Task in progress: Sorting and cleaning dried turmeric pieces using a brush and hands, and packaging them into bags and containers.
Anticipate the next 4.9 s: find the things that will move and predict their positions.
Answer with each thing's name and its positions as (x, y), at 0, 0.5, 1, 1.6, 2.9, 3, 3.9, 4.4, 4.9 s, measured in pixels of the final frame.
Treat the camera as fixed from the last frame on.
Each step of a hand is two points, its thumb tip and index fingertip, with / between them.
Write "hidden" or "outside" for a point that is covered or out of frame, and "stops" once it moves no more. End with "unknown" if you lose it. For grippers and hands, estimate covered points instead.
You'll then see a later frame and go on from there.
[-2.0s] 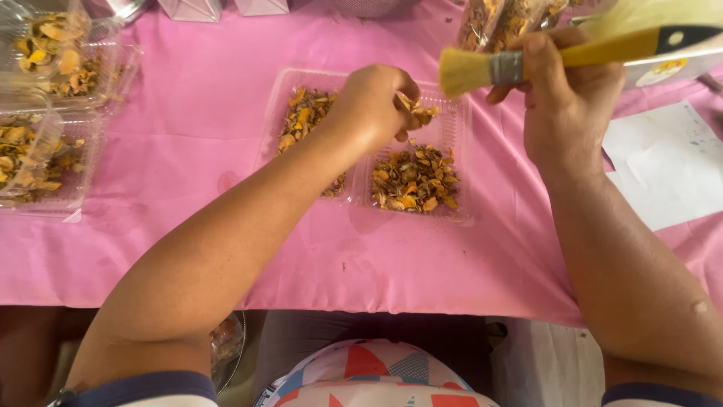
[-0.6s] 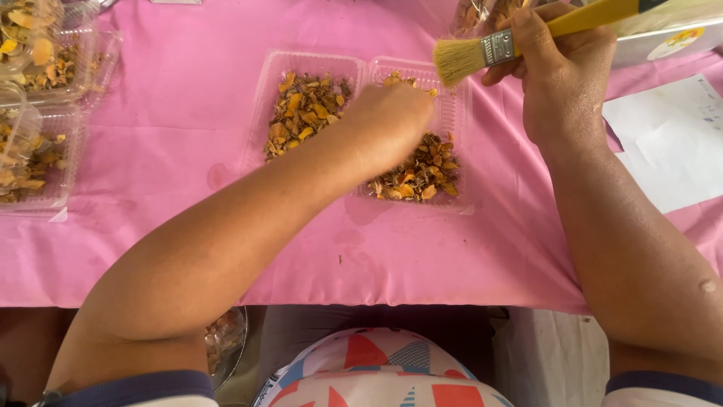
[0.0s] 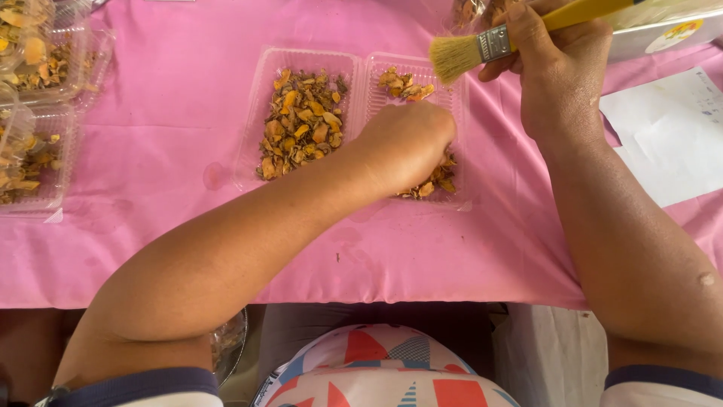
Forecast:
yellow-handled paintbrush: (551, 20) (532, 48) (548, 37) (543, 35) (532, 43) (531, 42) (515, 54) (503, 64) (517, 69)
left hand: (407, 149)/(423, 162) (412, 101)/(413, 107) (400, 90)/(401, 92) (386, 53)/(382, 69) (395, 144)/(415, 135) (401, 143)/(417, 137) (403, 106)/(396, 92) (400, 95)/(397, 88) (404, 93)/(396, 86)
right hand: outside/(498, 31) (484, 38)/(477, 52) (490, 29)/(485, 39) (498, 21)/(497, 32) (490, 23)/(485, 39) (489, 24)/(484, 40) (468, 51)/(457, 56) (453, 75)/(449, 84) (450, 71)/(452, 69)

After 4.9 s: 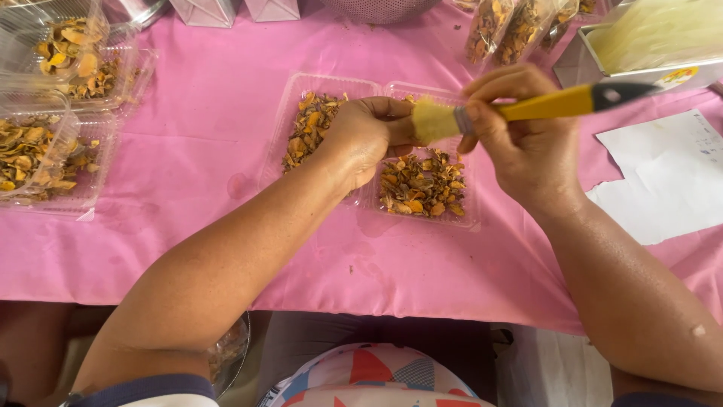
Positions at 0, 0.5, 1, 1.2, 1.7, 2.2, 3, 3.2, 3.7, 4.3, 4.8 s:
yellow-handled paintbrush: (533, 109) (523, 107) (568, 88) (523, 111) (571, 70) (569, 68) (563, 74) (582, 69) (581, 80) (523, 101) (528, 99)
small dried turmeric piece: hidden hidden hidden hidden hidden hidden hidden hidden (445, 144) (433, 150) (427, 154)
left hand: (423, 122)/(416, 116) (416, 116)/(412, 111) (426, 122)/(423, 117) (423, 122)/(419, 109) (423, 89)/(412, 105) (425, 149)/(436, 169) (431, 165)/(442, 164) (437, 152)/(454, 145) (440, 152)/(450, 125) (438, 153)/(437, 134) (430, 140)/(427, 122)
right hand: (471, 107)/(472, 105) (471, 105)/(473, 116) (506, 79)/(512, 83) (471, 108)/(474, 108) (523, 57)/(530, 72) (523, 56)/(524, 71) (520, 61)/(523, 73) (529, 55)/(529, 70) (530, 61)/(530, 75) (485, 98)/(486, 122) (483, 96)/(483, 122)

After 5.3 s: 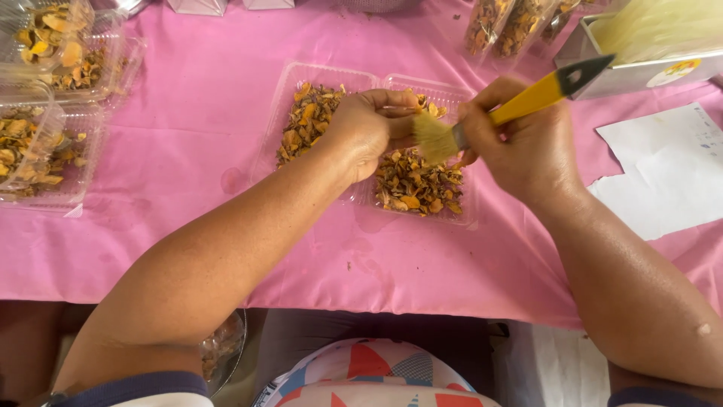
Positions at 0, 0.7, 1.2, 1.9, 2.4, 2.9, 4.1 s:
yellow-handled paintbrush: (511, 110) (550, 68) (624, 52) (667, 33) (678, 32) (677, 41) (631, 47)
left hand: (417, 119)/(418, 102) (416, 108)/(423, 103) (555, 218)/(570, 151) (625, 294)/(620, 193) (646, 281)/(630, 173) (640, 280)/(635, 175) (382, 184)/(402, 184)
right hand: (465, 103)/(471, 118) (514, 61)/(514, 82) (606, 18)/(593, 45) (655, 3)/(660, 34) (677, 2)/(678, 21) (671, 1)/(668, 22) (603, 17)/(595, 39)

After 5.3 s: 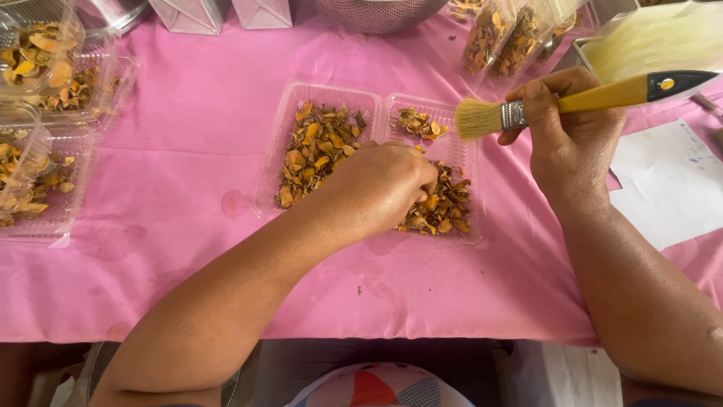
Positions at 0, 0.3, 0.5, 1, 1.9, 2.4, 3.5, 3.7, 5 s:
yellow-handled paintbrush: (582, 102) (572, 130) (555, 148) (560, 151) (552, 109) (598, 81) (496, 141) (488, 139) (504, 115)
large orange turmeric slice: hidden (426, 178) (420, 169) (424, 142) (430, 115) (432, 104) (445, 117) stops
left hand: (413, 191)/(414, 204) (426, 183)/(431, 181) (421, 167)/(428, 162) (423, 146)/(424, 138) (424, 123)/(429, 113) (422, 105)/(428, 105) (373, 194)/(384, 199) (367, 185)/(386, 193) (394, 172)/(404, 185)
right hand: (532, 83)/(525, 99) (526, 114)/(513, 123) (505, 137)/(498, 149) (505, 136)/(501, 141) (523, 91)/(532, 103) (555, 63)/(551, 85) (453, 152)/(447, 140) (460, 146)/(457, 141) (487, 120)/(488, 123)

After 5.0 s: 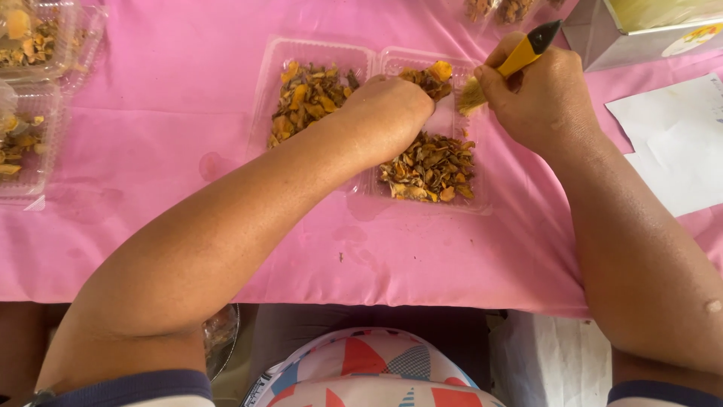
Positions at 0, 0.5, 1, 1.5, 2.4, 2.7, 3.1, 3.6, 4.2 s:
yellow-handled paintbrush: (508, 66) (509, 65) (521, 59) (527, 98) (546, 70) (538, 76) (563, 66) (573, 40) (636, 10)
brownish dried turmeric piece: hidden hidden hidden hidden (426, 98) (428, 100) (430, 102) (433, 105) (417, 65)
left hand: (385, 132)/(396, 146) (419, 164)/(433, 142) (408, 142)/(420, 143) (423, 123)/(431, 109) (427, 104)/(430, 90) (432, 115)/(436, 99) (426, 109)/(431, 91) (428, 110)/(437, 92) (415, 71)/(423, 50)
right hand: (489, 72)/(490, 75) (489, 70)/(493, 72) (490, 64)/(491, 69) (471, 100)/(470, 105) (490, 70)/(489, 90) (490, 74)/(485, 87) (508, 68)/(506, 80) (522, 37)/(519, 55) (565, 3)/(560, 19)

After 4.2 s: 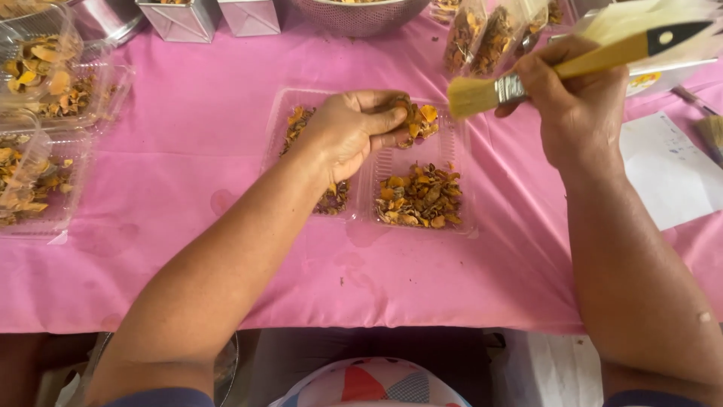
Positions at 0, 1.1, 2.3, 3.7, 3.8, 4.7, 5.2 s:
yellow-handled paintbrush: (576, 68) (479, 112) (484, 110) (545, 111) (512, 131) (552, 105) (522, 106)
dark dried turmeric piece: hidden hidden hidden (418, 163) (417, 160) (417, 131) (424, 136)
left hand: (402, 116)/(408, 99) (397, 177)/(401, 180) (437, 203)/(425, 201) (414, 183)/(424, 138) (413, 188)/(427, 146) (421, 150)/(412, 134) (429, 165)/(426, 137)
right hand: (520, 63)/(518, 75) (446, 121)/(447, 116) (463, 117)/(462, 120) (487, 117)/(483, 116) (470, 138)/(460, 135) (491, 108)/(492, 119) (478, 109)/(475, 114)

